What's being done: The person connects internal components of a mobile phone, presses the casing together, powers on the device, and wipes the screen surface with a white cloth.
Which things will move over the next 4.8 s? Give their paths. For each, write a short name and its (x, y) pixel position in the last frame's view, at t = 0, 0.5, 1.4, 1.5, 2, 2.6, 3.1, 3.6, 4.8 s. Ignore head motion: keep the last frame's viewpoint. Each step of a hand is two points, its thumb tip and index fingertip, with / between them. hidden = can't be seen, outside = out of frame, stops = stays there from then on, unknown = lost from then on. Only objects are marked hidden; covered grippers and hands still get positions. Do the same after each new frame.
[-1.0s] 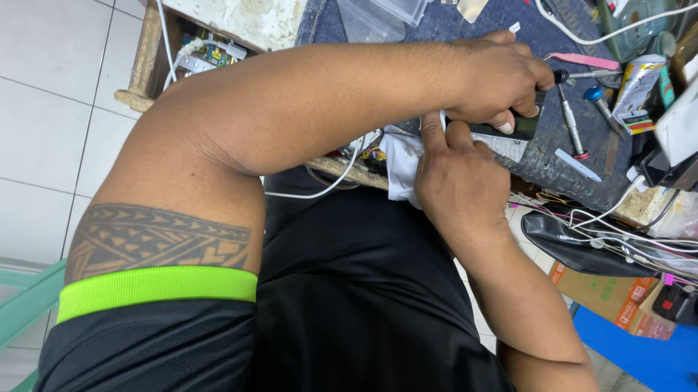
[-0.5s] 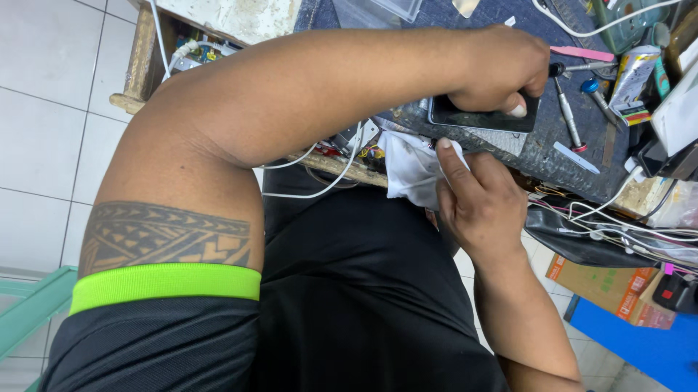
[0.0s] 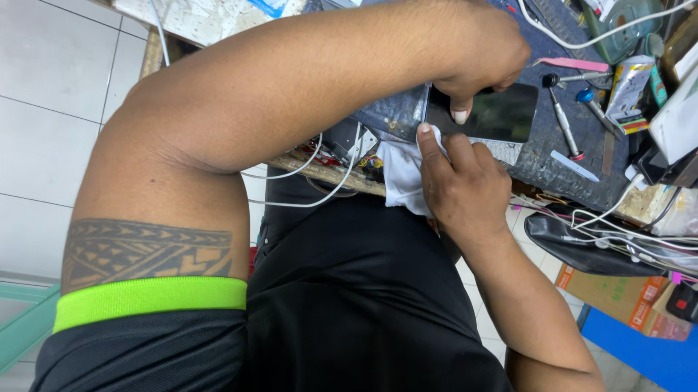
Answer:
left hand: (454, 118)/(490, 87) (453, 90)/(489, 89) (457, 116)/(489, 88) (453, 110)/(467, 83) (458, 113)/(482, 84) (455, 103)/(475, 85) (452, 111)/(476, 87) (452, 104)/(489, 88) (446, 115)/(489, 86)
right hand: (434, 154)/(424, 125) (420, 131)/(424, 101) (440, 140)/(437, 116) (428, 135)/(432, 104) (430, 145)/(428, 115) (424, 130)/(428, 97) (431, 130)/(424, 99) (427, 129)/(420, 104) (441, 162)/(448, 130)

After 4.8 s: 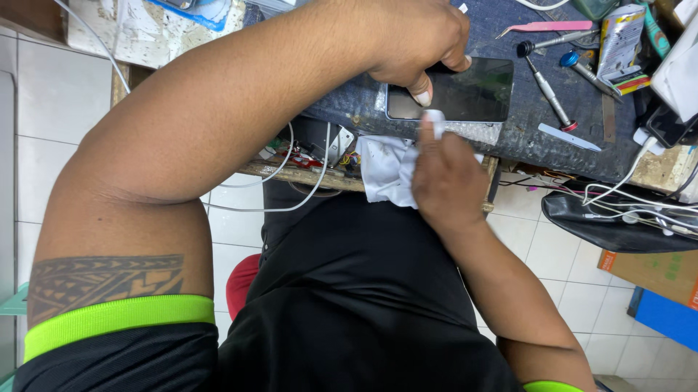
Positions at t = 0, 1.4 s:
white cloth: (392, 170) (442, 187)
left hand: (424, 100)/(464, 63) outside
right hand: (427, 149)/(426, 115) (478, 227)/(489, 203)

